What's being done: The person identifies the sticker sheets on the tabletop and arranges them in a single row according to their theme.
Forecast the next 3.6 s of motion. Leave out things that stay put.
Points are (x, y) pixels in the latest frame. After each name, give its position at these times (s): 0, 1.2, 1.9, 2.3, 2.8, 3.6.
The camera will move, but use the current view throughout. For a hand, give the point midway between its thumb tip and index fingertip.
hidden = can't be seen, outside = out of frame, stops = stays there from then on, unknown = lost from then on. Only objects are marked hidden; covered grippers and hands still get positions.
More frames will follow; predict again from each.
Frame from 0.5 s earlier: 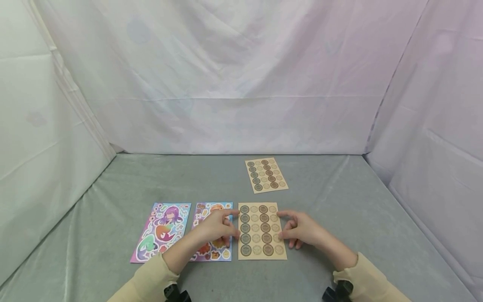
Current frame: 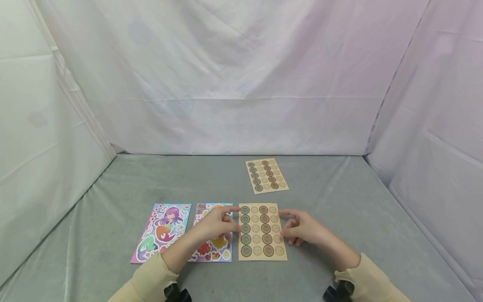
left hand: (241, 221) (240, 206) (240, 194) (239, 187) (240, 180) (246, 174)
right hand: (280, 225) (287, 213) (294, 200) (297, 190) (295, 183) (290, 176)

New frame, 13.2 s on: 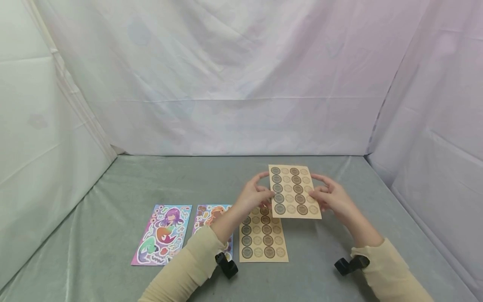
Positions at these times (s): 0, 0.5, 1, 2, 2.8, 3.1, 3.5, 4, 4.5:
kraft sheet of round stickers: (294, 191) (297, 196) (298, 202) (304, 210) (309, 219) (310, 222) (310, 224) (309, 228) (310, 231)
left hand: (273, 183) (276, 189) (278, 194) (283, 205) (288, 215) (289, 218) (290, 221) (289, 224) (290, 227)
right hand: (313, 184) (317, 189) (319, 193) (322, 203) (327, 209) (327, 213) (327, 215) (326, 218) (325, 221)

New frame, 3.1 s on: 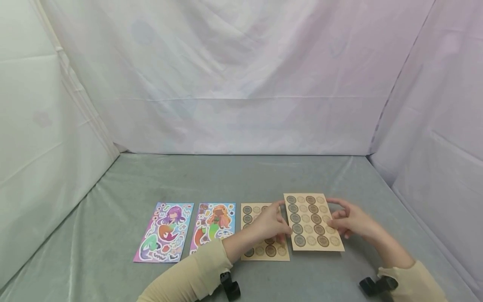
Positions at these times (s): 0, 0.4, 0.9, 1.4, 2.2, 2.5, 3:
kraft sheet of round stickers: (312, 221) (312, 224) (311, 227) (311, 230) stops
right hand: (329, 212) (328, 214) (328, 217) (327, 220) stops

